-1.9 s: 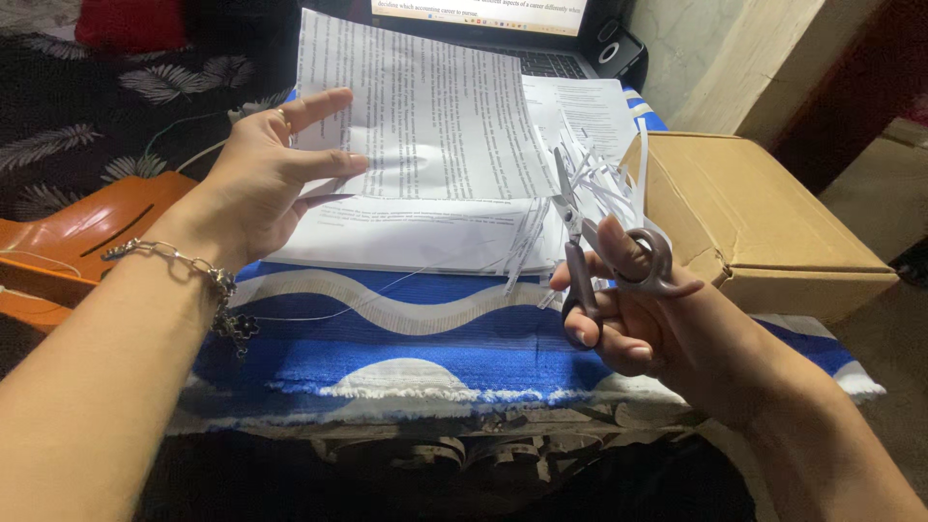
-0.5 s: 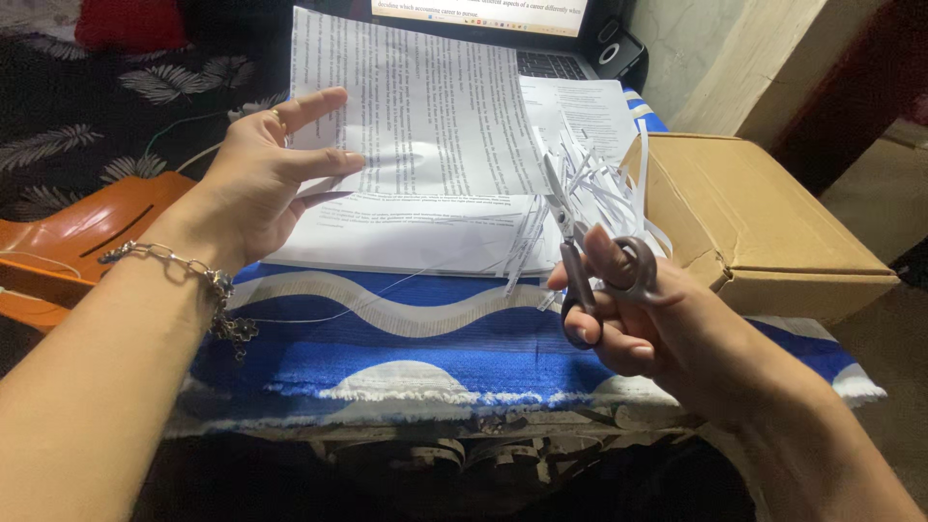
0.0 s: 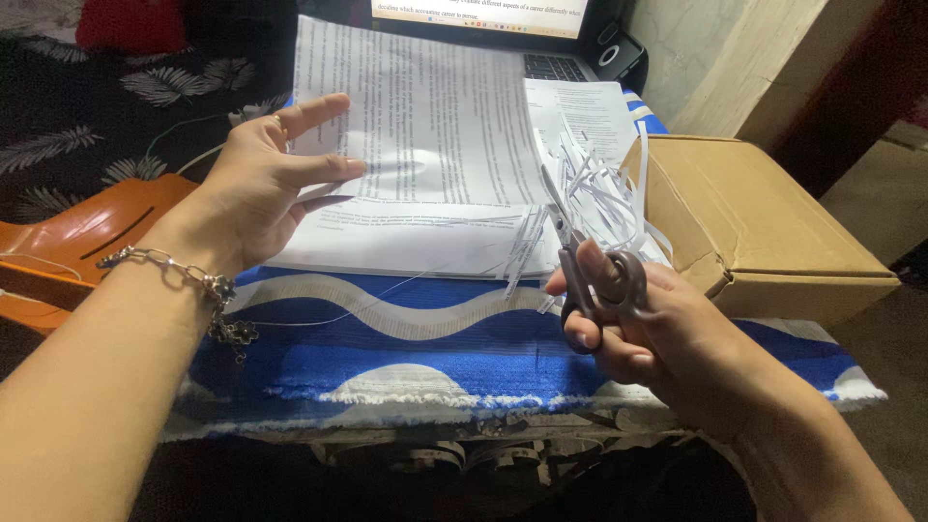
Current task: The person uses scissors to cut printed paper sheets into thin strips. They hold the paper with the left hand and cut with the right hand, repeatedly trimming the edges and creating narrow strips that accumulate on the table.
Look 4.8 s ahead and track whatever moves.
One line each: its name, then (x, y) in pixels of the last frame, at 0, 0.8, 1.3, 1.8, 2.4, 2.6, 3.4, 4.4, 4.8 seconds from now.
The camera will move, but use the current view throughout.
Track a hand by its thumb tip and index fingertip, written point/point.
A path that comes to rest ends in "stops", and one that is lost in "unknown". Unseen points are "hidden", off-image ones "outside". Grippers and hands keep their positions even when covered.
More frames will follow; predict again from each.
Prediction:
printed paper sheet: (419, 119) (430, 124) (436, 132) (447, 141) (454, 153) (453, 153) (459, 167) (464, 185) (468, 183)
scissors with dark handles: (583, 261) (582, 255) (585, 256) (591, 246) (593, 241) (593, 238) (606, 243) (607, 245) (613, 234)
left hand: (359, 166)/(349, 103) (364, 176)/(356, 113) (373, 182)/(365, 121) (376, 190)/(372, 126) (376, 203)/(375, 139) (375, 203)/(372, 141) (381, 215)/(380, 148) (385, 221)/(385, 160) (383, 227)/(388, 166)
right hand: (593, 235)/(552, 293) (592, 230)/(561, 293) (596, 235)/(562, 288) (605, 214)/(561, 277) (625, 213)/(569, 276) (615, 200)/(560, 271) (624, 202)/(594, 264) (612, 199)/(593, 263) (627, 185)/(592, 245)

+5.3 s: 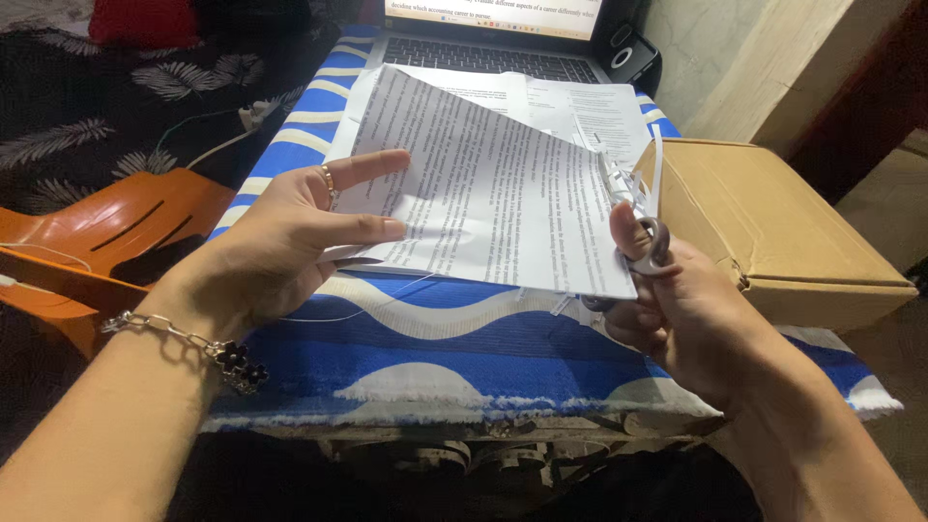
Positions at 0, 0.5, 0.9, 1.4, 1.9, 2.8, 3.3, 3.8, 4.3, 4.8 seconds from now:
printed paper sheet: (480, 191) (485, 191) (482, 197) (474, 183) (431, 129) (431, 125) (428, 127) (438, 128) (440, 128) (448, 133)
scissors with dark handles: (625, 244) (633, 231) (629, 234) (623, 236) (609, 262) (604, 263) (595, 268) stops
left hand: (400, 231)/(403, 167) (399, 235)/(400, 171) (397, 236)/(399, 172) (395, 223)/(398, 163) (374, 173)/(362, 110) (377, 172)/(364, 108) (374, 170)/(361, 108) (378, 179)/(368, 110) (376, 176)/(366, 111) (381, 182)/(376, 120)
right hand: (630, 201)/(628, 263) (647, 174)/(593, 240) (631, 191)/(595, 244) (644, 186)/(629, 258) (638, 228)/(588, 302) (632, 231)/(569, 307) (617, 245)/(574, 303) (610, 234)/(566, 311) (612, 248)/(563, 293) (609, 248)/(570, 298)

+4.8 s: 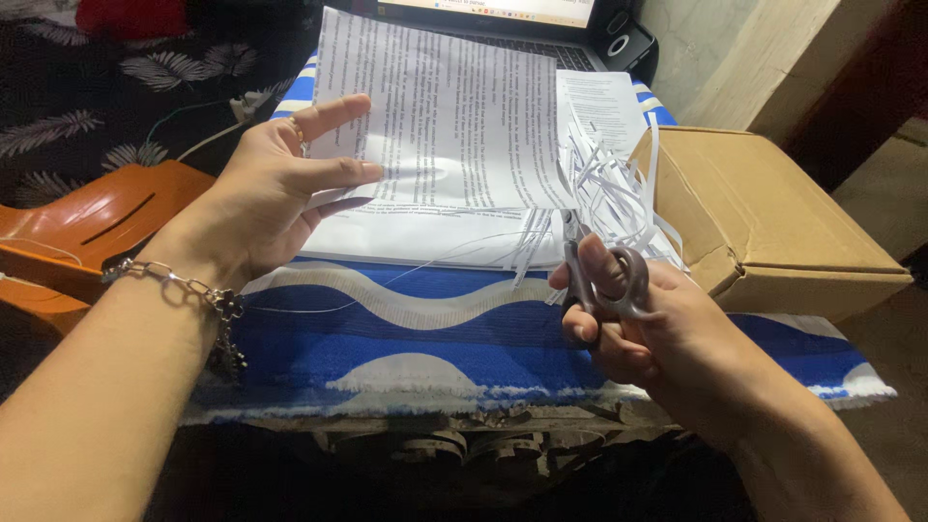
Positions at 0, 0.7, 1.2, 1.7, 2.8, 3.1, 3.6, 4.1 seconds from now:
printed paper sheet: (442, 120) (449, 127) (452, 131) (464, 141) (467, 164) (476, 171) (475, 172) (480, 183)
scissors with dark handles: (587, 257) (590, 252) (594, 244) (604, 237) (607, 243) (619, 228) (616, 237) (624, 230)
left hand: (374, 170)/(369, 107) (376, 180)/(371, 115) (377, 184)/(374, 122) (382, 195)/(379, 129) (393, 205)/(391, 136) (395, 215)/(393, 152) (394, 214)/(394, 151) (393, 224)/(397, 159)
right hand: (606, 237)/(567, 289) (605, 228)/(567, 281) (615, 212)/(567, 271) (626, 198)/(579, 263) (618, 200)/(595, 238) (631, 185)/(598, 235) (627, 202)/(595, 244) (630, 174)/(605, 245)

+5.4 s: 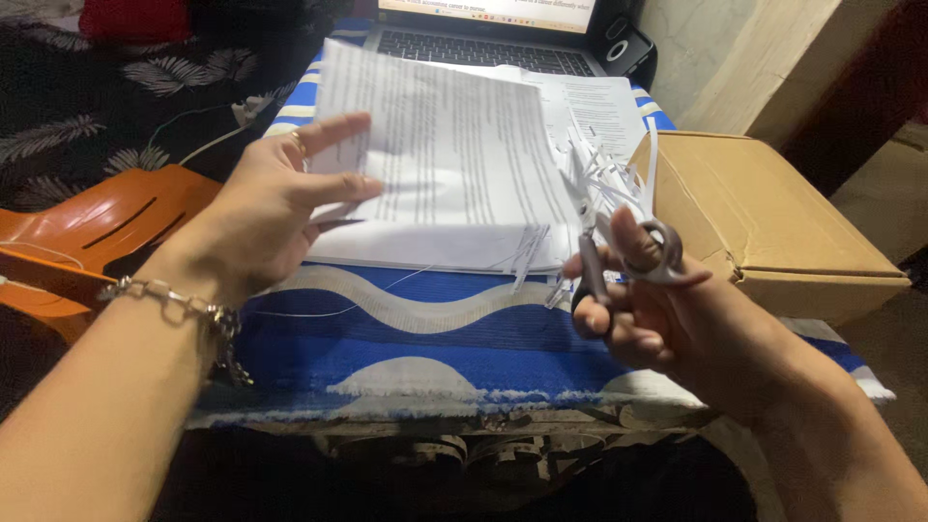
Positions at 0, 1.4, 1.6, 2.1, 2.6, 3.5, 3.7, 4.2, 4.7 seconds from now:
printed paper sheet: (438, 145) (426, 119) (425, 119) (419, 118) (430, 122) (441, 133) (440, 132) (447, 136) (458, 152)
scissors with dark handles: (606, 244) (595, 259) (594, 259) (585, 262) (586, 259) (586, 258) (584, 260) (589, 248) (600, 244)
left hand: (375, 186)/(371, 124) (370, 164)/(359, 102) (369, 162)/(360, 99) (366, 163)/(355, 100) (370, 168)/(362, 103) (377, 182)/(367, 117) (376, 183)/(363, 117) (378, 190)/(369, 124) (385, 201)/(381, 135)
right hand: (630, 212)/(575, 282) (619, 228)/(570, 302) (614, 229)/(562, 302) (603, 243)/(570, 302) (606, 234)/(564, 303) (607, 235)/(569, 295) (601, 241)/(566, 295) (607, 218)/(567, 283) (613, 206)/(572, 275)

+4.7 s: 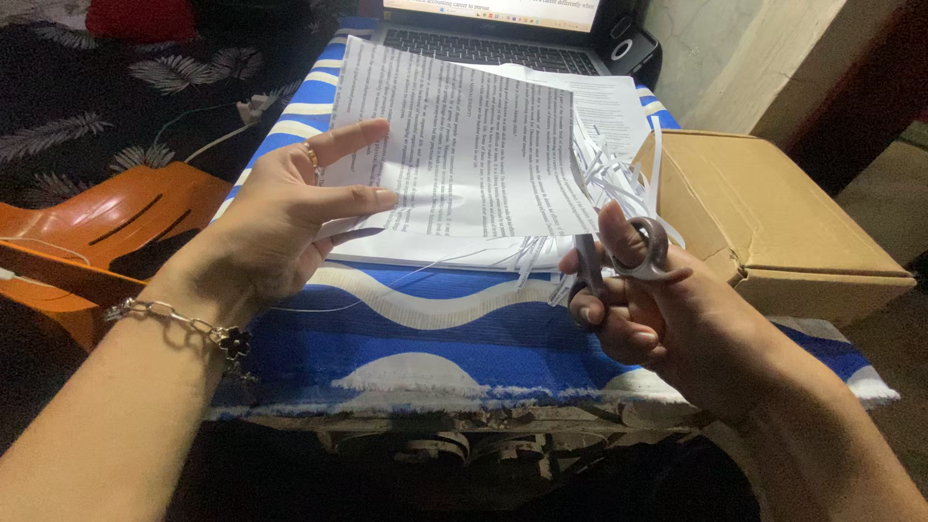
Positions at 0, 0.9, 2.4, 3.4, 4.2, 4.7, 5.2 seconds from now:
printed paper sheet: (463, 149) (469, 163) (479, 181) (478, 194) (481, 204) (432, 132) (430, 124)
scissors with dark handles: (605, 242) (612, 238) (622, 232) (625, 232) (629, 222) (608, 252) (601, 262)
left hand: (389, 199)/(385, 132) (395, 211)/(393, 147) (403, 232)/(403, 164) (402, 238)/(402, 171) (397, 246)/(404, 177) (375, 178)/(365, 114) (378, 170)/(367, 103)
right hand: (619, 204)/(576, 274) (640, 205)/(584, 270) (652, 204)/(622, 205) (632, 195)/(652, 260) (635, 182)/(621, 249) (649, 217)/(573, 295) (624, 243)/(574, 318)

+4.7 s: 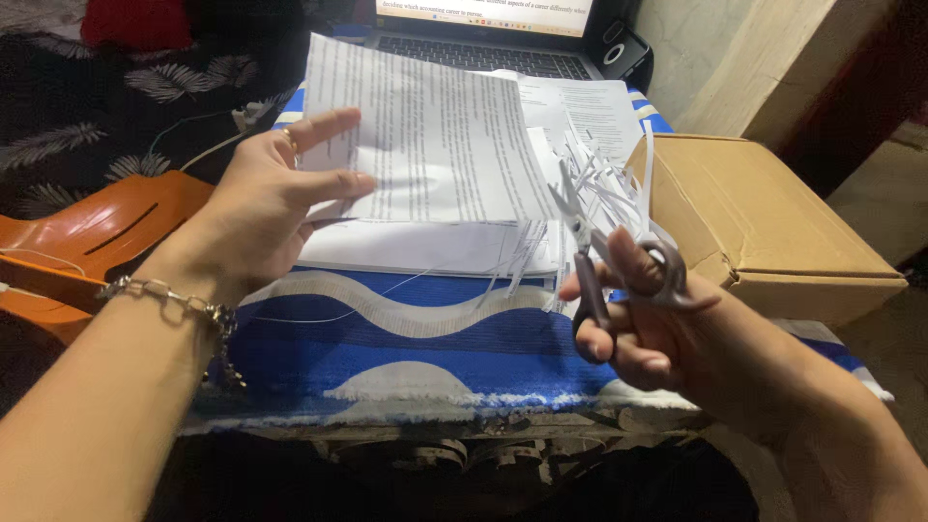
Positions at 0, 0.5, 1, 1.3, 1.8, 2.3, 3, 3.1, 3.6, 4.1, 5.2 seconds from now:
printed paper sheet: (425, 139) (423, 131) (425, 130) (424, 128) (423, 125) (431, 132) (438, 135) (438, 135) (447, 142) (447, 142) (462, 161)
scissors with dark handles: (600, 257) (593, 266) (589, 267) (587, 268) (583, 274) (585, 268) (585, 265) (584, 266) (587, 260) (585, 261) (603, 248)
left hand: (368, 185)/(358, 121) (371, 178)/(359, 111) (369, 176)/(360, 112) (370, 174)/(359, 110) (372, 173)/(360, 107) (377, 182)/(363, 113) (375, 185)/(367, 120) (375, 185)/(366, 119) (381, 194)/(375, 127) (381, 196)/(375, 129) (391, 212)/(386, 146)
right hand: (639, 221)/(567, 299) (616, 247)/(568, 322) (609, 241)/(569, 314) (605, 240)/(566, 320) (596, 258)/(561, 316) (608, 247)/(565, 314) (606, 240)/(560, 309) (607, 245)/(560, 309) (614, 232)/(560, 302) (601, 239)/(560, 291) (627, 213)/(568, 281)

